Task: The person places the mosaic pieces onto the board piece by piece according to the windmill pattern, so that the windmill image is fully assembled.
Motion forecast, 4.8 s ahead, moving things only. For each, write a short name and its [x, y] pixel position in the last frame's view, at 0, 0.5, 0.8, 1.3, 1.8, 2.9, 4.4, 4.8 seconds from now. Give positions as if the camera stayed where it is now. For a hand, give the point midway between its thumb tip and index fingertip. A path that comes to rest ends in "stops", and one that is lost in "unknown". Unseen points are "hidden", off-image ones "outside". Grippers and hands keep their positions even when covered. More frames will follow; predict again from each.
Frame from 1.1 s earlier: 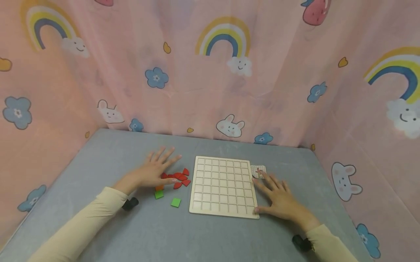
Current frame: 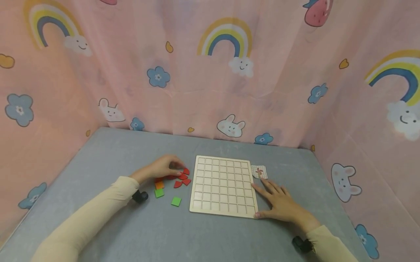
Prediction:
red quarter-circle mosaic piece: hidden [179, 174] [179, 174] [178, 174] [179, 174] [196, 165] [224, 167] [225, 168]
left hand: [191, 171] [188, 175] [187, 175] [187, 176] [187, 176] [204, 167] [232, 170] [232, 170]

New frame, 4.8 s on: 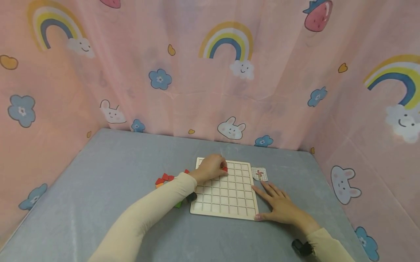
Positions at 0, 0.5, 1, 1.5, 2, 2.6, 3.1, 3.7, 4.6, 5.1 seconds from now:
left hand: [233, 171] [233, 172] [233, 171] [233, 171] [231, 171] [232, 171] [232, 171] [230, 167] [180, 165] [178, 176]

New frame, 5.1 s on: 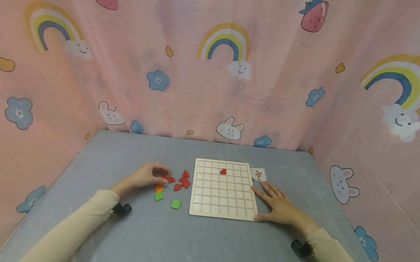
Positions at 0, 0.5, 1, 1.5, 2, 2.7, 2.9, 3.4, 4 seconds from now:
red quarter-circle mosaic piece: [183, 180] [183, 180] [183, 180] [183, 180] [184, 179] [184, 180] [184, 180] [185, 178] [202, 174]
left hand: [176, 176] [182, 179] [187, 180] [189, 178] [189, 179] [189, 179] [190, 179] [191, 177] [208, 173]

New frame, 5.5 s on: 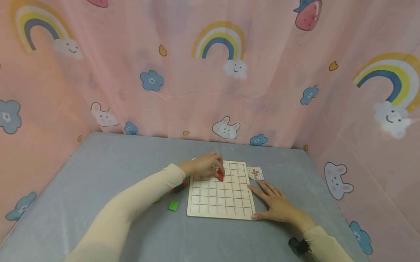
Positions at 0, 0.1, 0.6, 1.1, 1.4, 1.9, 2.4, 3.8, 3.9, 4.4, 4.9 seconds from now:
left hand: [228, 175] [228, 175] [228, 176] [228, 176] [229, 174] [229, 173] [228, 173] [179, 169] [177, 170] [165, 176] [172, 179]

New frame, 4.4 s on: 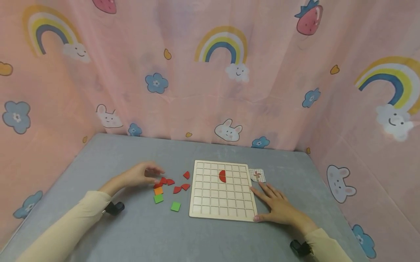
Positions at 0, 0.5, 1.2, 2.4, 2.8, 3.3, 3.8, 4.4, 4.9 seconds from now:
red quarter-circle mosaic piece: [170, 182] [170, 182] [171, 181] [172, 179] [184, 174] [212, 171] [225, 174] [229, 177] [230, 179]
left hand: [168, 177] [175, 180] [177, 182] [178, 180] [190, 176] [218, 173] [233, 176] [236, 178] [238, 180]

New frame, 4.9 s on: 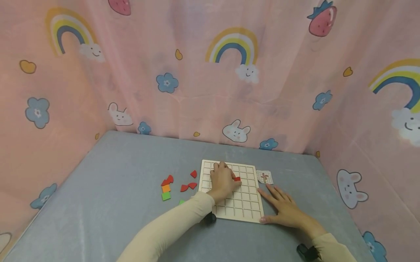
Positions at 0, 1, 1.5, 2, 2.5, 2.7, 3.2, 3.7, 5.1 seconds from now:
left hand: [244, 181] [244, 180] [245, 177] [245, 178] [245, 178] [245, 178] [245, 178] [244, 173] [201, 172]

